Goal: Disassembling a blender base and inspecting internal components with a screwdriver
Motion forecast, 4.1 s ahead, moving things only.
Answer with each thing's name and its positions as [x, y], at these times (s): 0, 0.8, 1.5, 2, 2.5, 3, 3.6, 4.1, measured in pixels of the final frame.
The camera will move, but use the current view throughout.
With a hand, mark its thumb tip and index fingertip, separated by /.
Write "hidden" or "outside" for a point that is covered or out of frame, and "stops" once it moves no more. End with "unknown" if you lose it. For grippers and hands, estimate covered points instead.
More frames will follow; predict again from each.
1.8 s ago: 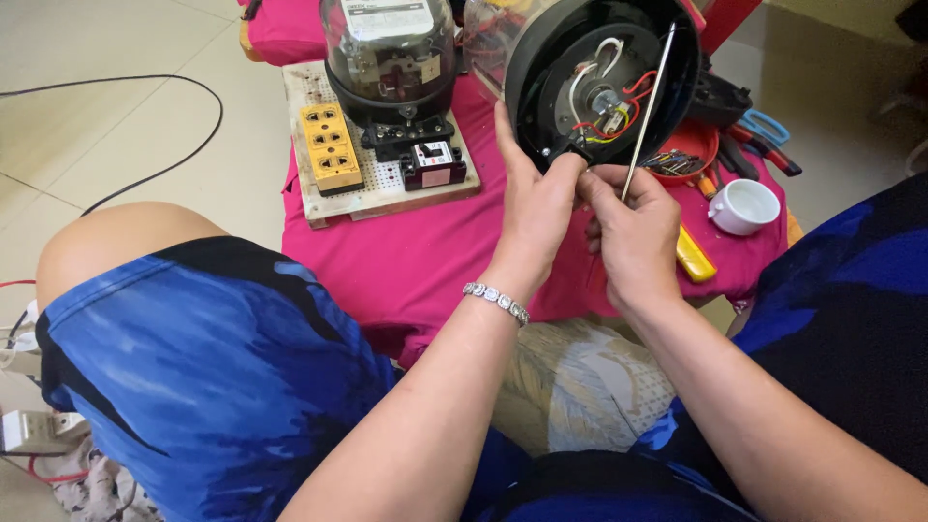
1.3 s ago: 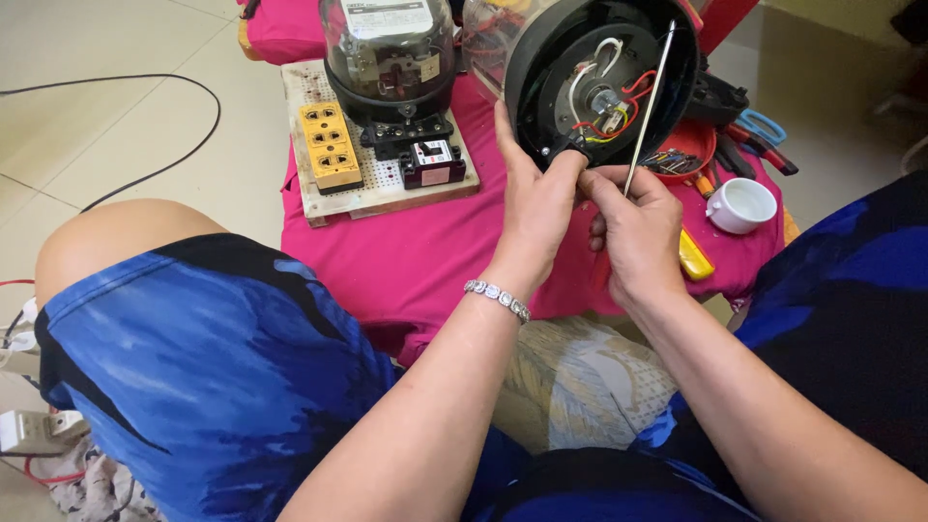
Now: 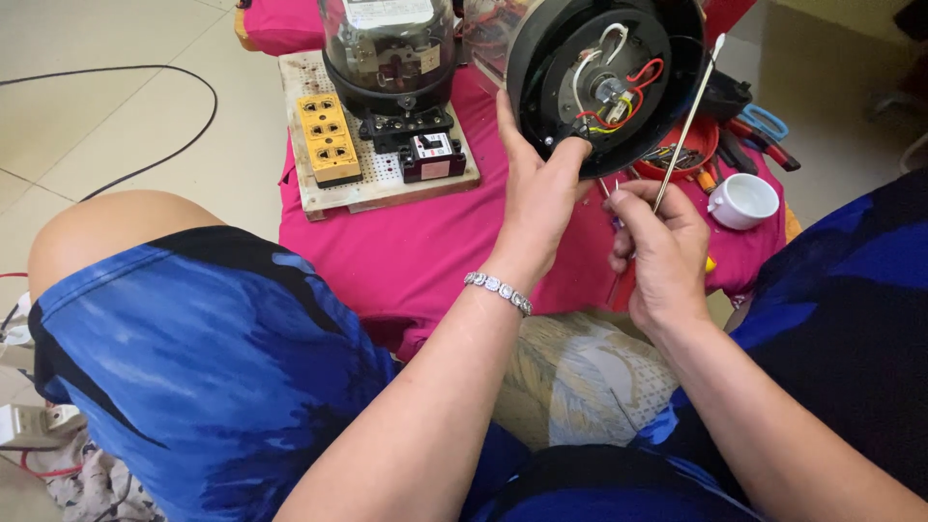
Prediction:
clear blender jar with black base: [592, 70] [589, 66] [588, 73] [600, 83] [599, 85] [600, 87] [591, 83] [586, 78]
long red-handled screwdriver: [667, 177] [654, 258] [721, 172] [719, 132] [727, 146] [728, 204] [632, 304] [635, 301]
left hand: [577, 146]/[501, 89] [573, 142]/[502, 88] [567, 135]/[499, 89] [576, 127]/[509, 85] [574, 124]/[511, 83] [511, 105]/[551, 96] [518, 115]/[519, 96] [517, 119]/[512, 107]
right hand: [623, 198]/[621, 192] [611, 271]/[607, 272] [682, 158]/[680, 163] [679, 133]/[674, 135] [692, 145]/[690, 143] [714, 222]/[713, 146] [632, 304]/[608, 271] [639, 290]/[591, 260]

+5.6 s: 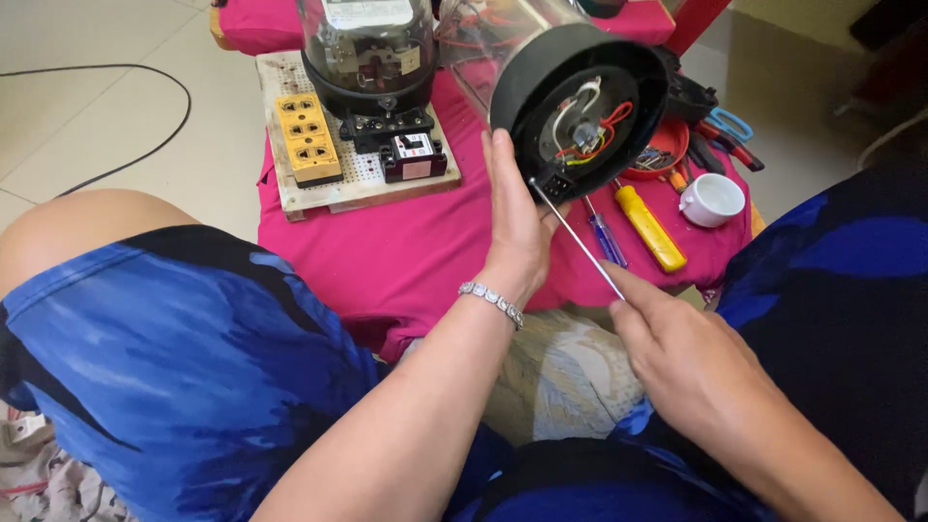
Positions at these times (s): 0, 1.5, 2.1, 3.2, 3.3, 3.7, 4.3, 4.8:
right hand: [622, 314]/[611, 279] [644, 280]/[656, 315] [644, 280]/[658, 314] [622, 280]/[641, 314] [600, 305]/[576, 282] [625, 314]/[600, 318] [640, 316]/[604, 302] [660, 300]/[625, 326]

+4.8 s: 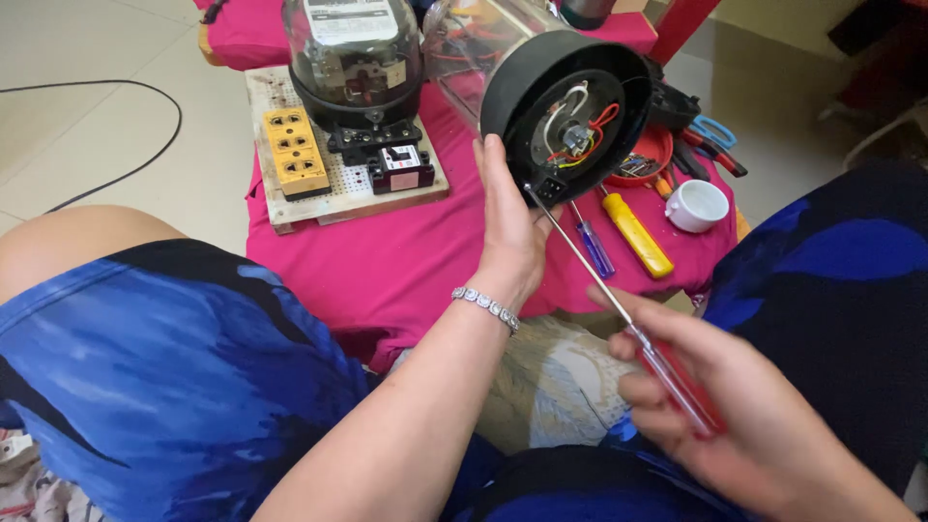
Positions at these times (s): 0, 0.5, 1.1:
right hand: [651, 308]/[617, 334] [646, 316]/[581, 317] [650, 313]/[586, 308]

